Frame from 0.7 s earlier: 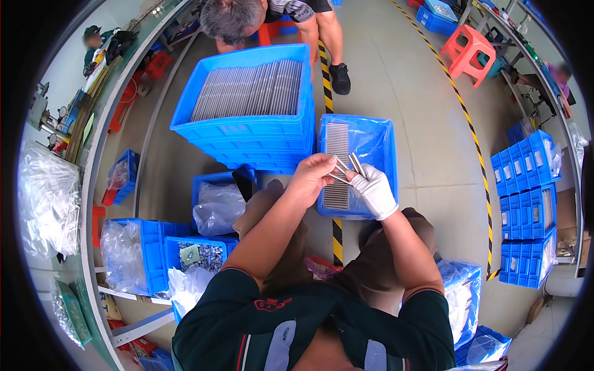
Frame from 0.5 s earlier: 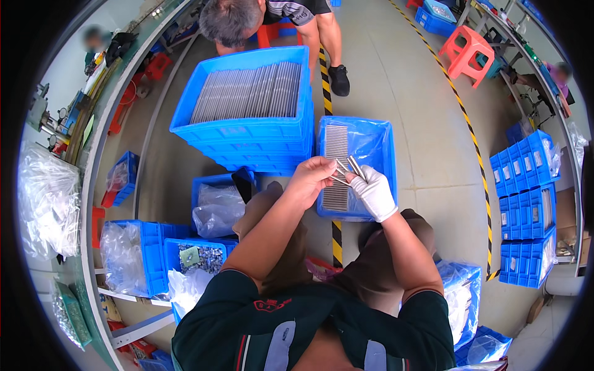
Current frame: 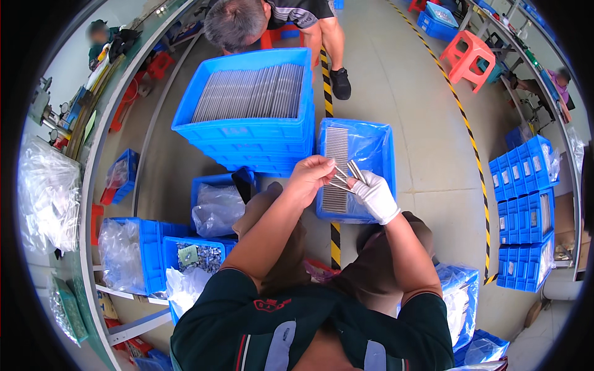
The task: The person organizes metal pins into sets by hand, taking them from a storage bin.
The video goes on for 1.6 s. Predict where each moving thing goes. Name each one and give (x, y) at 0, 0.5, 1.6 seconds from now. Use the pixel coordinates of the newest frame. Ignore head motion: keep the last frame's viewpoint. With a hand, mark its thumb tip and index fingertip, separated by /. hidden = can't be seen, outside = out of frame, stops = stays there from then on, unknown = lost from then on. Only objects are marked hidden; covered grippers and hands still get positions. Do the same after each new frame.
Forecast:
left hand: (331, 162)/(332, 164) (331, 167)/(333, 169) (342, 172)/(344, 173)

